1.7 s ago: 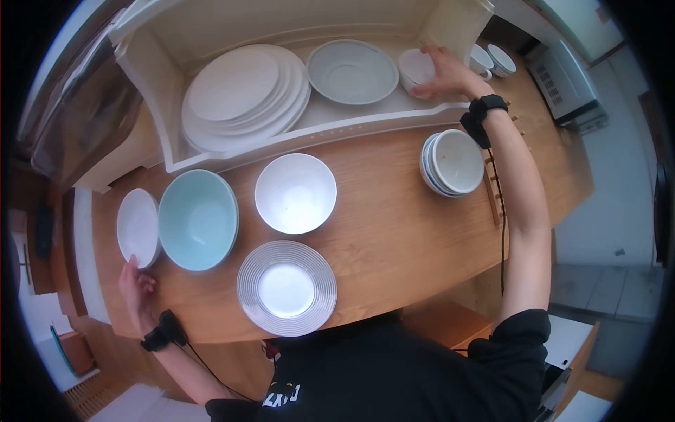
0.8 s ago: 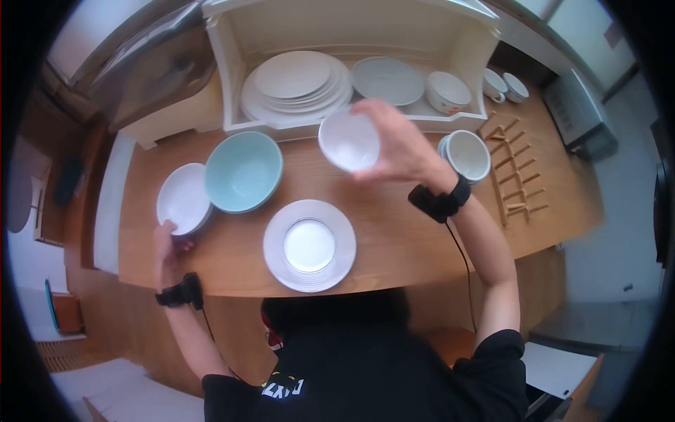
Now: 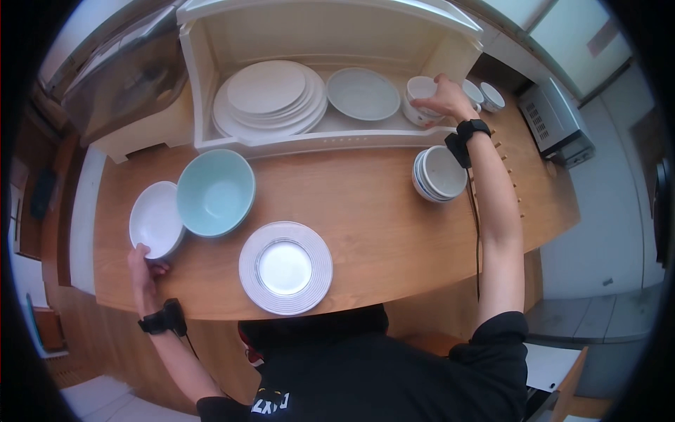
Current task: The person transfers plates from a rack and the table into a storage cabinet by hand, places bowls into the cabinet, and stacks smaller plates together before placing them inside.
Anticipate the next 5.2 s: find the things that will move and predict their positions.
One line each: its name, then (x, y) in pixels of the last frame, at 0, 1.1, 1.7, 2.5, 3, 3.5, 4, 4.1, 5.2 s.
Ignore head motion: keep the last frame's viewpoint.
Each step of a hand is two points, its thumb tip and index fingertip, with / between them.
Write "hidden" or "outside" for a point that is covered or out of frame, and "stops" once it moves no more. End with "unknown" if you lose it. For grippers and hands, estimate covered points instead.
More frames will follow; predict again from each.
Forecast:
gray striped-rim plate: (285, 267) (285, 267) (287, 264) (282, 265) (307, 254) (284, 87) (264, 85) stops
wide white bowls: (156, 219) (155, 218) (156, 223) (156, 223) (156, 223) (158, 220) (161, 223) (161, 223) (249, 206)
left hand: (144, 244)/(152, 243) (141, 243)/(151, 246) (268, 281)/(257, 280) (252, 273)/(257, 272) (244, 277)/(253, 283) (137, 238)/(141, 255) (138, 236)/(143, 238) (142, 236)/(148, 236) (202, 211)/(210, 203)
right hand: (416, 101)/(438, 85) (437, 170)/(449, 130) (424, 184)/(447, 151) (421, 224)/(425, 220) (345, 226)/(337, 235) (310, 91)/(310, 100) (282, 90)/(301, 108) (282, 93)/(305, 111) (335, 189)/(337, 212)

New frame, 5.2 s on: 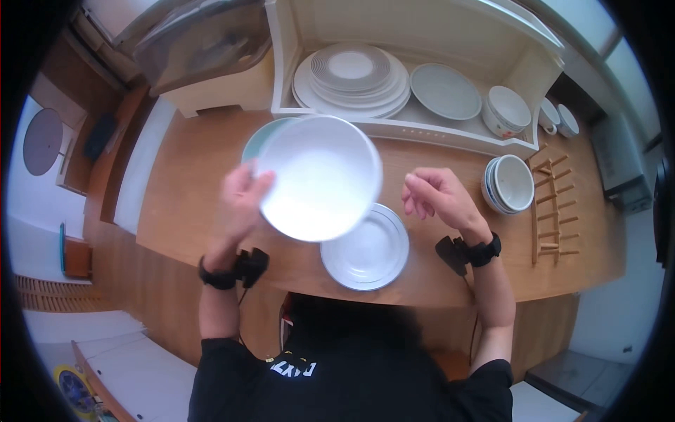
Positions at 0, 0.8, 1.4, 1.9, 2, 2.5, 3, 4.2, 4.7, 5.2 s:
stacked teal bowls: (258, 139) (285, 160) (440, 76) (445, 83) (443, 84) (447, 88) (443, 104) stops
wide white bowls: (317, 177) (215, 150) (250, 180) (254, 182) (255, 183) (261, 176) (375, 134) (454, 81) stops
stack of small white plates with thin rim lines: (365, 247) (365, 247) (365, 247) (365, 247) (365, 247) (365, 247) (365, 247) (357, 232) (354, 201) (353, 201)
left hand: (269, 171)/(278, 167) (195, 169)/(205, 168) (217, 188)/(225, 185) (222, 190)/(229, 187) (224, 191)/(231, 187) (228, 184)/(235, 179) (330, 122)/(337, 117) (343, 208)/(341, 199) (339, 181)/(331, 172) (339, 180)/(333, 171)
right hand: (408, 177)/(405, 201) (326, 154)/(328, 163) (462, 92)/(460, 100) (470, 94)/(469, 107) (466, 95)/(473, 111) (469, 104)/(475, 116) (454, 106)/(430, 135) (480, 89)/(486, 110) (477, 94)/(489, 117) (492, 203)/(523, 157)

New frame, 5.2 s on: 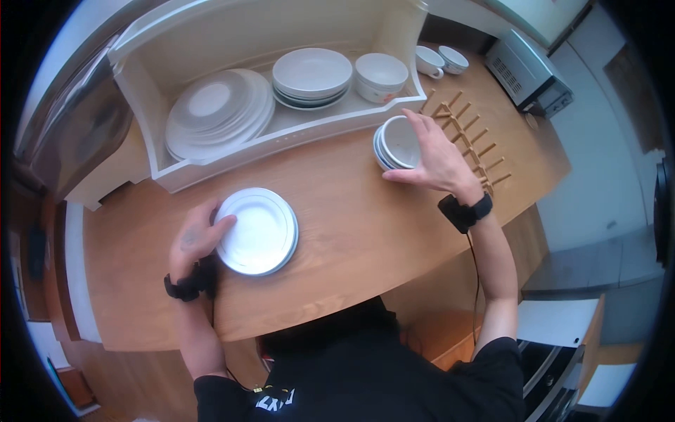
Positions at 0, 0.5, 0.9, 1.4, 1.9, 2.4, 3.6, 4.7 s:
stack of small bowls: (399, 145) (398, 144) (389, 62) (378, 60) (378, 59) (383, 61) stops
stack of small white plates with thin rim lines: (256, 231) (256, 232) (256, 231) (256, 230) (255, 230) (252, 231) (273, 225) (205, 88)
left hand: (233, 218)/(226, 211) (233, 218)/(225, 214) (233, 218)/(225, 213) (233, 216)/(225, 212) (232, 216)/(227, 210) (229, 215)/(223, 210) (241, 229)/(232, 230) (175, 88)/(180, 99)
right hand: (391, 173)/(407, 114) (393, 168)/(403, 111) (384, 84)/(397, 31) (367, 75)/(387, 39) (364, 65)/(387, 34) (271, 219)/(283, 200) (287, 201)/(292, 188) (221, 80)/(235, 72)

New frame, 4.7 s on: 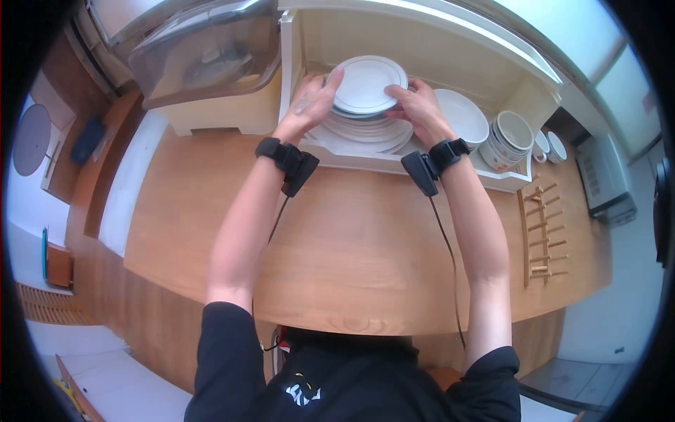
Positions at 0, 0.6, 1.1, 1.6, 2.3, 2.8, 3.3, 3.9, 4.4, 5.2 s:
left hand: (339, 69)/(329, 80) (336, 79)/(333, 76) (335, 81)/(331, 79) (330, 72)/(334, 83) (325, 84)/(307, 85) (343, 94)/(329, 97) (332, 90)/(329, 92) (326, 87)/(332, 89) (331, 86)/(331, 90) (329, 81)/(322, 84)
right hand: (387, 87)/(395, 84) (391, 139)/(413, 112) (394, 143)/(410, 114) (386, 149)/(401, 112) (398, 141)/(410, 109) (379, 149)/(401, 108) (380, 149)/(406, 105) (383, 148)/(404, 100) (385, 146)/(407, 102) (402, 146)/(412, 105)

